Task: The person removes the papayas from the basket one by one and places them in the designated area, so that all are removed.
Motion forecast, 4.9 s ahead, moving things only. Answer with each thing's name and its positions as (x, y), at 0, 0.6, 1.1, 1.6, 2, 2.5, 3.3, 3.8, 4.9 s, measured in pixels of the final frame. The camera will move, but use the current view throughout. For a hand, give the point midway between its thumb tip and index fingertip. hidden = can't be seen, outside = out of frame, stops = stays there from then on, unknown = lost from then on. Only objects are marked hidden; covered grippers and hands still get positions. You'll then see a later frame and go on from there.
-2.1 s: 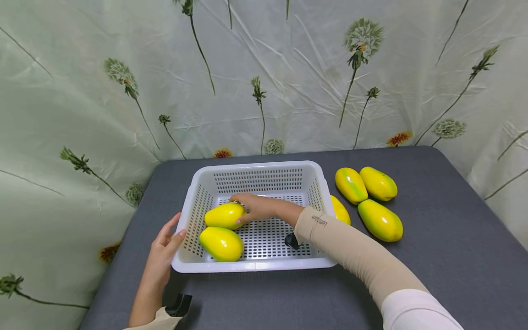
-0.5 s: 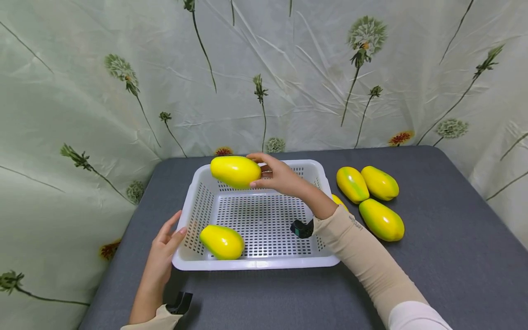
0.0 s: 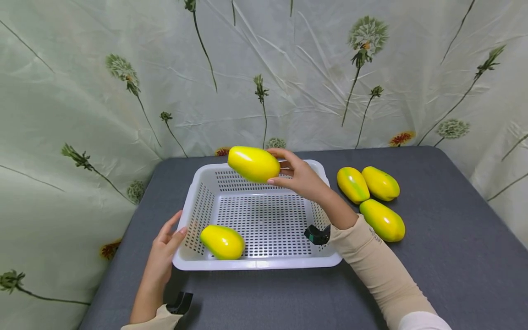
yellow papaya: (254, 164) (283, 160) (320, 162) (355, 170) (377, 179) (402, 195) (412, 217) stops
right hand: (266, 166) (296, 164) (332, 168) (367, 177) (388, 186) (415, 203) (425, 223) (424, 223) (401, 183)

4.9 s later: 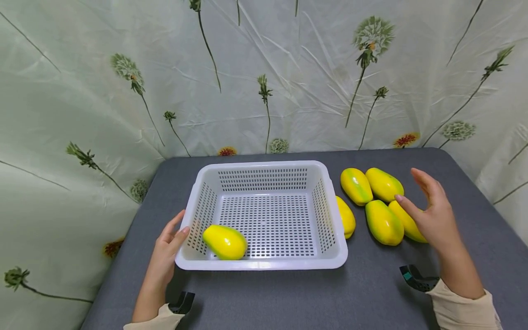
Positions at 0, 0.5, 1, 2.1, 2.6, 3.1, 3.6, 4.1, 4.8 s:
yellow papaya with green patch: (225, 242) (225, 242) (225, 242) (225, 242) (225, 242) (225, 242) (224, 238) (229, 221) (255, 188)
right hand: (406, 185) (361, 164) (299, 168) (230, 215) (223, 233) (225, 240) (225, 235) (231, 220) (262, 188)

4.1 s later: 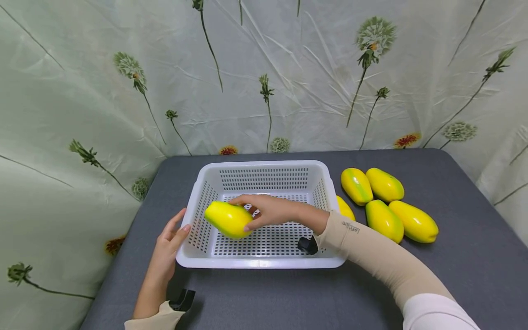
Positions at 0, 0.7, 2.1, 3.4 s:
yellow papaya with green patch: (229, 220) (256, 187) (343, 201) (375, 254)
right hand: (232, 219) (263, 187) (354, 204) (383, 254)

